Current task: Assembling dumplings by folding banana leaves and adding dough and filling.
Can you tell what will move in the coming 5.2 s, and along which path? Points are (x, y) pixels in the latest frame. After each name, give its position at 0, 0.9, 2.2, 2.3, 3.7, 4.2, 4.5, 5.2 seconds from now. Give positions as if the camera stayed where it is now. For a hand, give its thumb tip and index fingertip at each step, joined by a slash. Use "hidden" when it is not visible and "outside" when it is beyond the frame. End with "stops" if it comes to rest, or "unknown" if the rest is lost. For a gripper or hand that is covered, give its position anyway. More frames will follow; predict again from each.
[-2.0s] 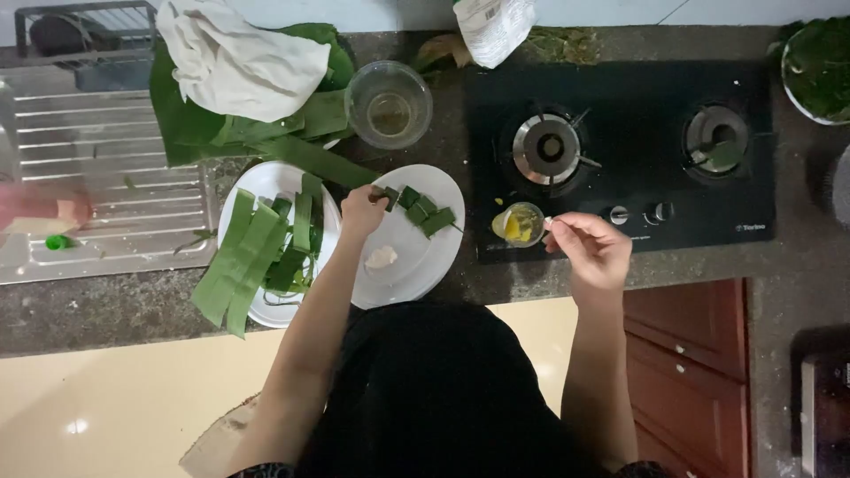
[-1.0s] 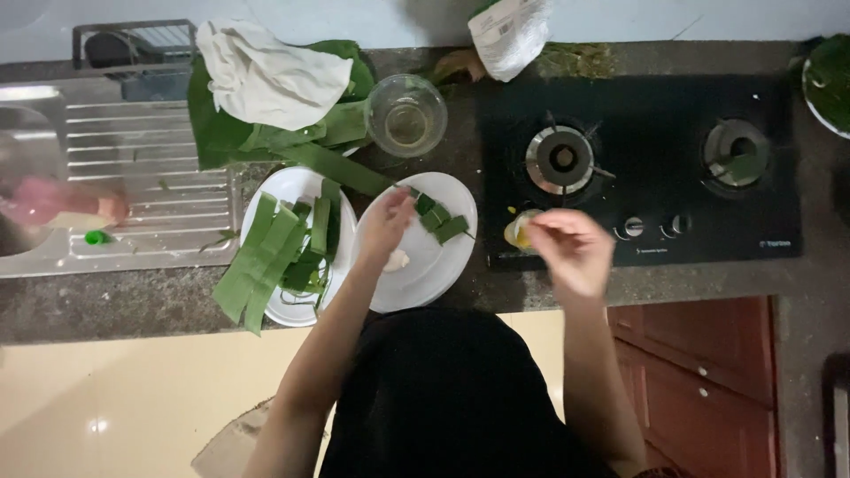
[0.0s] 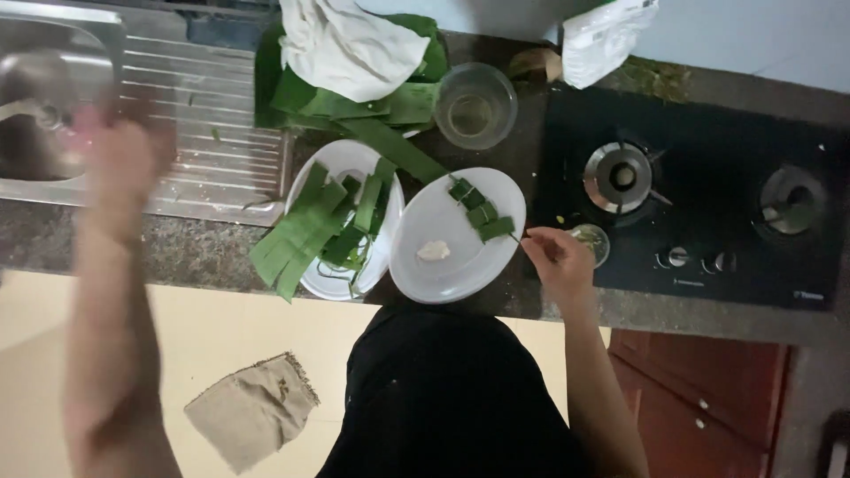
short banana leaf strip: hidden hidden (505, 238) (512, 239) (509, 255) (495, 253) (511, 249) (529, 243)
piece of white dough: (433, 251) (433, 251) (433, 251) (433, 251) (465, 253) (444, 224) (458, 228) (471, 242)
left hand: (140, 153)/(145, 137) (380, 234)/(362, 217) (474, 257)/(475, 247) (488, 271)/(484, 258) (466, 255)/(466, 251) (447, 228)/(451, 227) (466, 239)/(468, 232) (481, 247)/(482, 242)
right hand: (524, 242)/(526, 234) (531, 238)/(527, 231) (486, 254)/(485, 249) (495, 248)/(494, 246) (476, 250)/(494, 274) (471, 256)/(479, 266) (487, 245)/(479, 250) (492, 249)/(492, 245)

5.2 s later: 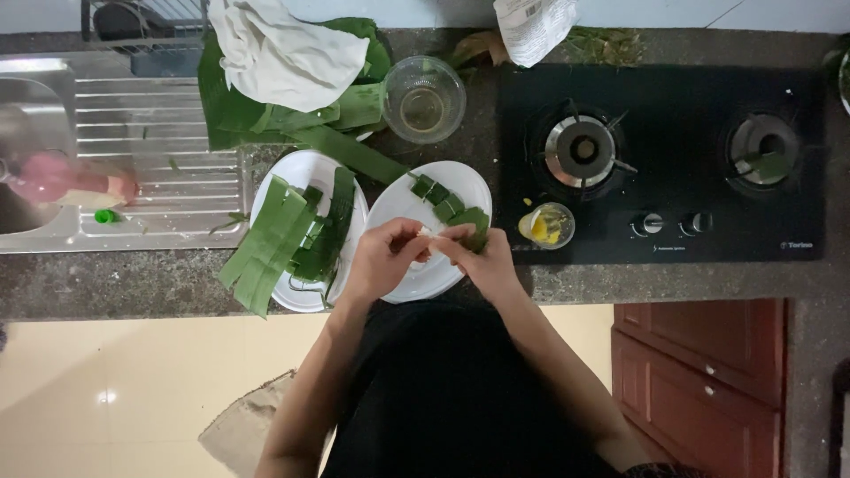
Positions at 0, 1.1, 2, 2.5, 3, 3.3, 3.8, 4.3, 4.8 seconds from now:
short banana leaf strip: (474, 228) (489, 225) (486, 226) (493, 227) (479, 232) (476, 233) (478, 232) (471, 231) (468, 230)
piece of white dough: (426, 235) (435, 232) (442, 231) (444, 228) (443, 228) (441, 229) (446, 230) (439, 232) (430, 235)
left hand: (427, 239)/(428, 233) (431, 236)/(431, 220) (426, 226)/(436, 215) (446, 241)/(440, 228) (440, 241)/(436, 230) (436, 238)/(435, 233) (426, 227)/(434, 233) (437, 229)/(438, 223) (415, 215)/(432, 213)
right hand: (437, 239)/(439, 235) (444, 234)/(443, 230) (437, 236)/(444, 230) (446, 231)/(447, 228) (445, 234)/(446, 220) (443, 237)/(436, 231) (444, 232)/(440, 232) (439, 238)/(438, 243) (440, 245)/(442, 252)

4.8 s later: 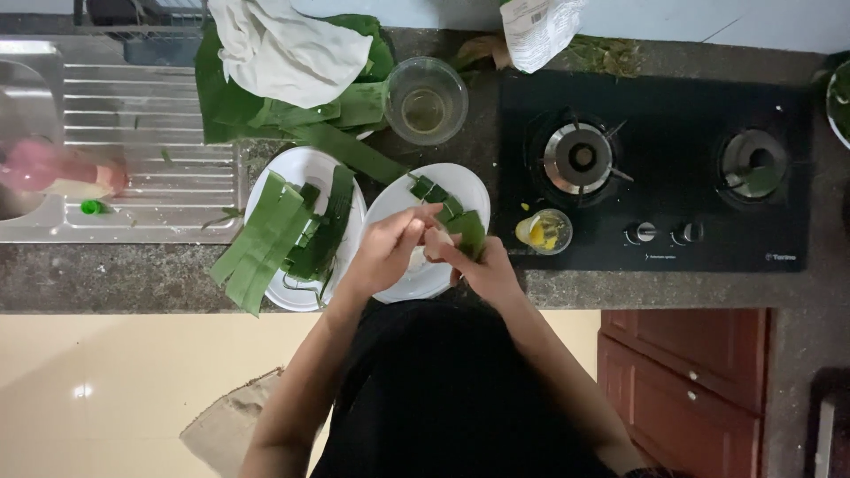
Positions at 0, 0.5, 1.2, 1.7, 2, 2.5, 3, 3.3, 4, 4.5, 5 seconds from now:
short banana leaf strip: (470, 235) (463, 241) (466, 246) (466, 255) (462, 260) (474, 247) (483, 243) stops
piece of white dough: (433, 239) (436, 245) (439, 247) (433, 259) (430, 267) (435, 251) (452, 243) (451, 246) (447, 238) (449, 242) (437, 240)
left hand: (421, 220)/(437, 218) (438, 228)/(439, 231) (436, 238)/(442, 230) (424, 228)/(439, 233) (434, 245)/(442, 236) (430, 235)/(436, 212) (444, 249)/(452, 243) (448, 246)/(447, 239) (444, 239)/(444, 238) (452, 248)/(450, 237) (446, 245)/(437, 235)
right hand: (442, 249)/(444, 256) (432, 256)/(440, 266) (434, 256)/(440, 265) (437, 264)/(444, 275) (428, 280)/(434, 279) (437, 264)/(440, 237) (447, 255)/(448, 229) (447, 251)/(448, 239) (452, 244)/(451, 247) (446, 246)/(452, 249) (490, 224)/(454, 222)

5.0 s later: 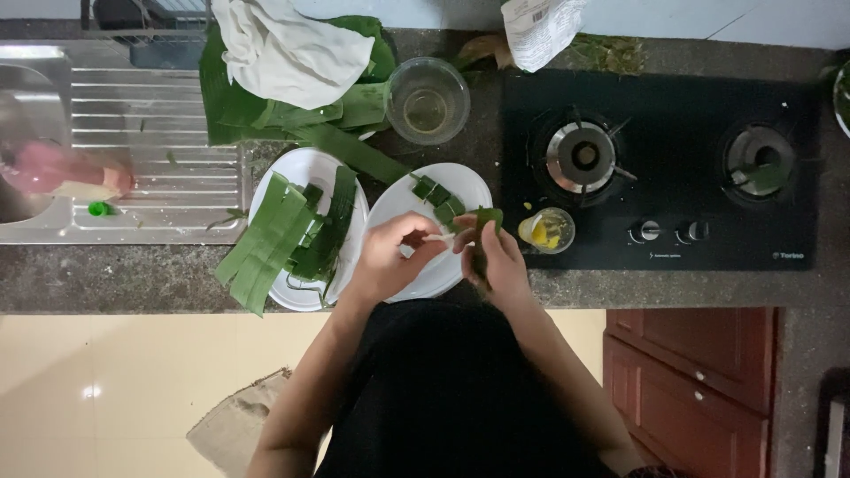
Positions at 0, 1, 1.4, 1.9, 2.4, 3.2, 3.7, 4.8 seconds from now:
short banana leaf strip: (485, 240) (470, 263) (466, 258) (475, 247) (476, 237) (484, 232) (481, 234) (487, 224)
piece of white dough: (438, 238) (437, 251) (426, 232) (448, 230) (461, 235) (462, 245) (464, 246) (459, 239)
left hand: (447, 243)/(438, 232) (448, 248)/(448, 239) (427, 229)/(431, 219) (435, 235)/(449, 221) (452, 239)/(465, 226) (454, 243)/(459, 228) (459, 248)/(456, 243) (461, 232)/(462, 224)
right hand: (491, 222)/(455, 221) (474, 230)/(440, 239) (455, 246)/(451, 221) (479, 225)/(459, 213) (490, 217)/(461, 204) (493, 220)/(465, 206) (497, 218)/(469, 206) (487, 208)/(464, 196)

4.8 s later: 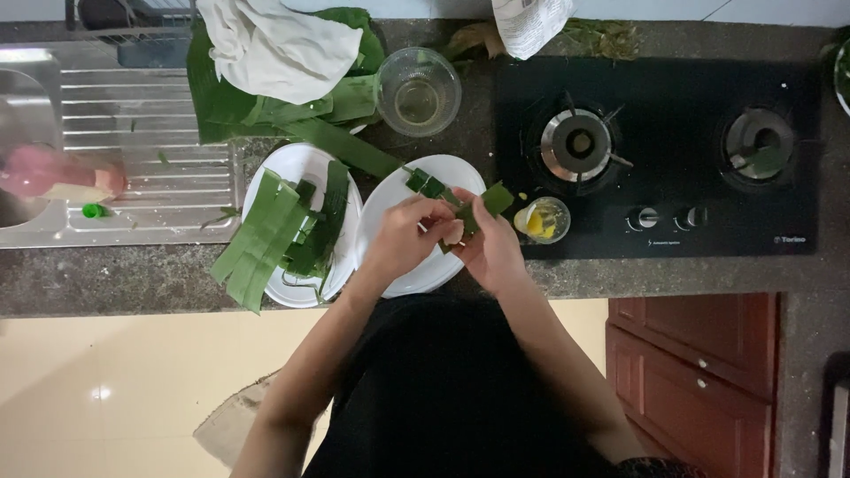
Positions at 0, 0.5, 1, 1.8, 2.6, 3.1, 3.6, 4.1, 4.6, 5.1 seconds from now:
short banana leaf strip: (478, 215) (490, 217) (489, 217) (487, 216) (497, 225) (484, 228) (483, 227) (482, 221) (482, 214) (478, 213)
left hand: (452, 224)/(453, 215) (461, 231)/(451, 206) (391, 210)/(407, 251) (433, 218)/(431, 246) (442, 232)/(438, 231) (448, 237)/(443, 238) (432, 226)/(436, 239) (417, 219)/(422, 222) (433, 227)/(432, 225) (422, 239)/(421, 240)
right hand: (478, 198)/(455, 188) (458, 229)/(465, 189) (464, 231)/(464, 200) (458, 232)/(454, 206) (460, 238)/(458, 208) (447, 247)/(447, 216) (438, 246)/(441, 224) (441, 241)/(445, 217) (439, 236)/(446, 218) (438, 240)/(448, 204)

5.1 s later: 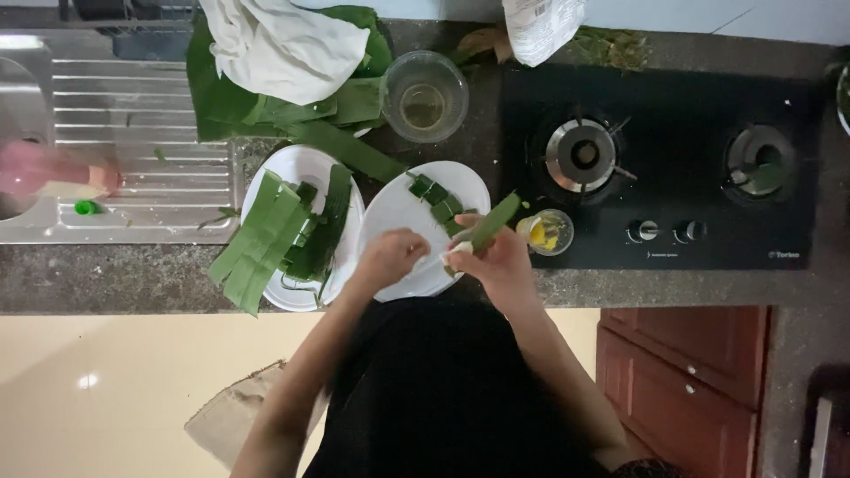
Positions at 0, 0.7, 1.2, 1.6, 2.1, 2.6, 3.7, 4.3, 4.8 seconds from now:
short banana leaf strip: (486, 230) (518, 308) (488, 246) (492, 243) (498, 244) (496, 240) (463, 246) (465, 242) (469, 232)
piece of white dough: (460, 251) (531, 358) (458, 269) (455, 261) (454, 258) (449, 260) (452, 283) (453, 278) (448, 259)
left hand: (425, 247)/(424, 248) (411, 258)/(408, 259) (407, 269)/(408, 272) (424, 253)/(423, 249) (455, 275)/(459, 243) (446, 257)/(460, 250) (451, 284)/(453, 266) (453, 276)/(440, 263) (446, 258)/(446, 254)
right hand: (446, 257)/(455, 219) (483, 321)/(441, 308) (450, 275)/(447, 268) (445, 266)/(442, 261) (450, 262)/(446, 256) (483, 231)/(467, 278) (457, 239)/(470, 255) (460, 239)/(467, 247) (445, 257)/(452, 232)

